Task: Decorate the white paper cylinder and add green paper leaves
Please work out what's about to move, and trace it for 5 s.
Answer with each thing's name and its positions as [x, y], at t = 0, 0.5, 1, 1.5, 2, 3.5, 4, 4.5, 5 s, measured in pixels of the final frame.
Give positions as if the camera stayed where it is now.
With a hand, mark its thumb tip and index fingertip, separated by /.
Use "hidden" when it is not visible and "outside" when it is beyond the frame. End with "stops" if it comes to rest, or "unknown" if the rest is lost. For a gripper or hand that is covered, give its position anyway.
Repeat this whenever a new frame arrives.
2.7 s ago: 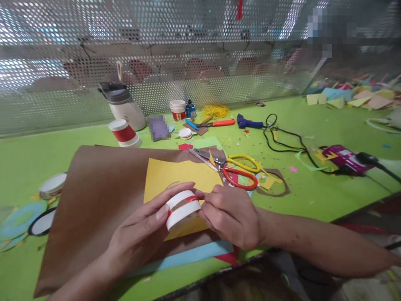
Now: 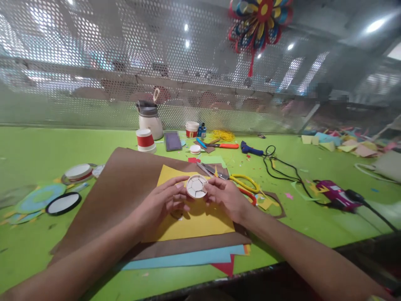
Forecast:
white paper cylinder with red stripe: [197, 187] [191, 190] [187, 185] [186, 187] hidden [123, 153] [140, 169] [140, 166] [142, 166]
right hand: [205, 186]/[203, 187] [207, 180]/[202, 190] [207, 189]/[205, 192] [203, 191]/[199, 187] [204, 189]/[203, 191] [150, 186]/[144, 173] [153, 185]/[144, 177] [151, 179]/[148, 169] [147, 172]/[147, 167]

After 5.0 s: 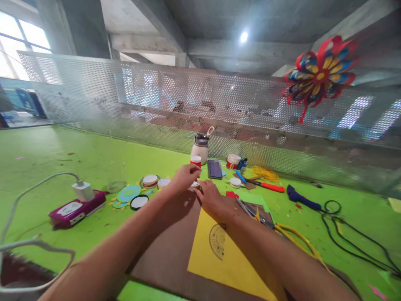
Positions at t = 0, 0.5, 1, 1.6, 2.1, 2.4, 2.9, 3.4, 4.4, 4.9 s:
small flat white paper cylinder: [236, 181] [236, 181] [236, 181] [237, 180] [214, 173] [206, 173] [210, 176] stops
scissors with red and yellow handles: [274, 227] [274, 227] [274, 227] [274, 227] [274, 227] [274, 227] [274, 227] [273, 219] [292, 209] [313, 198]
clear plastic protractor: [217, 241] [217, 241] [217, 241] [217, 241] [217, 241] [217, 241] [217, 241] [223, 238] [194, 224] hidden
left hand: [202, 173]/[201, 173] [211, 219]/[210, 209] [203, 212]/[205, 209] [221, 222]/[218, 226] [220, 218]/[216, 224] [220, 221]/[215, 224] [218, 213]/[217, 218] [226, 233]/[224, 218] [197, 208]/[206, 201] [210, 207]/[208, 206]
right hand: [196, 190]/[196, 185] [206, 179]/[204, 181] [224, 223]/[222, 223] [234, 178]/[235, 173] [211, 178]/[211, 168] [202, 177]/[203, 168] [231, 182]/[230, 177] [273, 235]/[266, 226] [311, 220]/[289, 199] [327, 216]/[312, 191]

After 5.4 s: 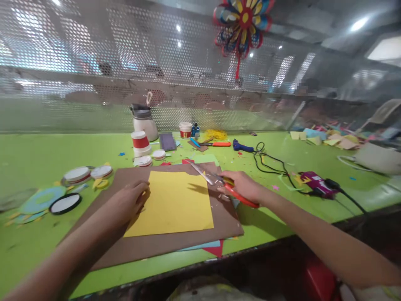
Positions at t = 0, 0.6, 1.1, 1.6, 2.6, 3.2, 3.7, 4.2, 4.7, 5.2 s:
scissors with red and yellow handles: [224, 185] [227, 175] [248, 172] [253, 179] stops
stack of colored paper sheets: [169, 207] [169, 207] [177, 194] [174, 188] [177, 186] [180, 189] [179, 184] [178, 180] [175, 180] [179, 183]
left hand: [149, 193]/[149, 197] [186, 252]/[192, 212] [183, 232]/[190, 215] [170, 203]/[166, 210] [177, 197]/[166, 207] [184, 210]/[181, 199] unknown
right hand: [220, 190]/[216, 180] [223, 183]/[222, 170] [244, 179]/[240, 167] [238, 217]/[225, 207] [245, 232]/[239, 225] [216, 175]/[215, 175] [240, 189]/[238, 183] [224, 177]/[222, 179] [243, 199]/[223, 193] [214, 175]/[212, 177]

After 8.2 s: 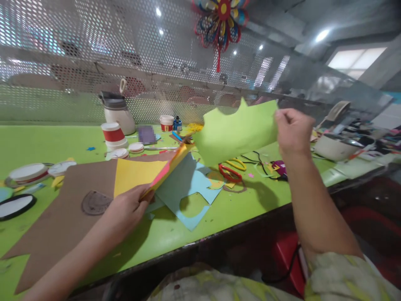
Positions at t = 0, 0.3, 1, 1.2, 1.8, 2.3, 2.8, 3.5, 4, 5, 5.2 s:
stack of colored paper sheets: [144, 180] [153, 188] [140, 207] stops
light green paper sheet: [237, 132] [289, 45] [167, 170] [169, 178] [169, 184] [167, 173] [170, 164] [163, 168] [169, 165] [172, 165] [169, 161]
left hand: [151, 196]/[153, 198] [168, 218]/[167, 198] [142, 170]/[141, 176] [150, 179]/[149, 181] [146, 183]/[148, 190] [140, 171]/[142, 175] [142, 169]/[141, 174] [151, 169]/[155, 169] [149, 170]/[151, 168] [151, 169]/[153, 164] [146, 169]/[148, 167]
right hand: [282, 110]/[274, 115] [250, 107]/[237, 111] [170, 195]/[169, 198] [171, 205]/[169, 206] [171, 211]/[163, 206] [182, 190]/[169, 187] [174, 167]/[174, 176] [147, 185]/[161, 189] [156, 187]/[166, 194] [152, 193]/[166, 197] [157, 187]/[165, 193]

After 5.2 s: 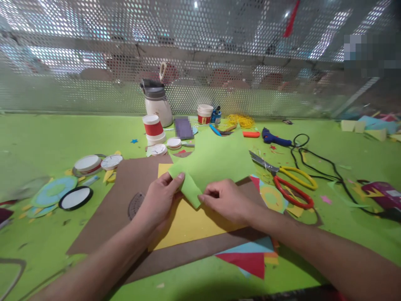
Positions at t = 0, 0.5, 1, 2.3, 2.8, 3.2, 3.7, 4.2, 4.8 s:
light green paper sheet: [213, 163] [207, 179] [215, 183] [207, 187] [205, 186] [209, 188] [212, 188] stops
left hand: [191, 176]/[190, 170] [186, 187]/[185, 158] [201, 202]/[198, 203] [199, 209]/[188, 219] [198, 212]/[186, 222] [199, 215]/[190, 222] [200, 216]/[189, 224] [199, 219]/[191, 224] [200, 220]/[190, 224]
right hand: [201, 197]/[210, 206] [225, 196]/[225, 201] [228, 212]/[230, 218] [225, 212]/[234, 220] [231, 212]/[236, 220] [231, 213]/[237, 222] [233, 213]/[238, 222] stops

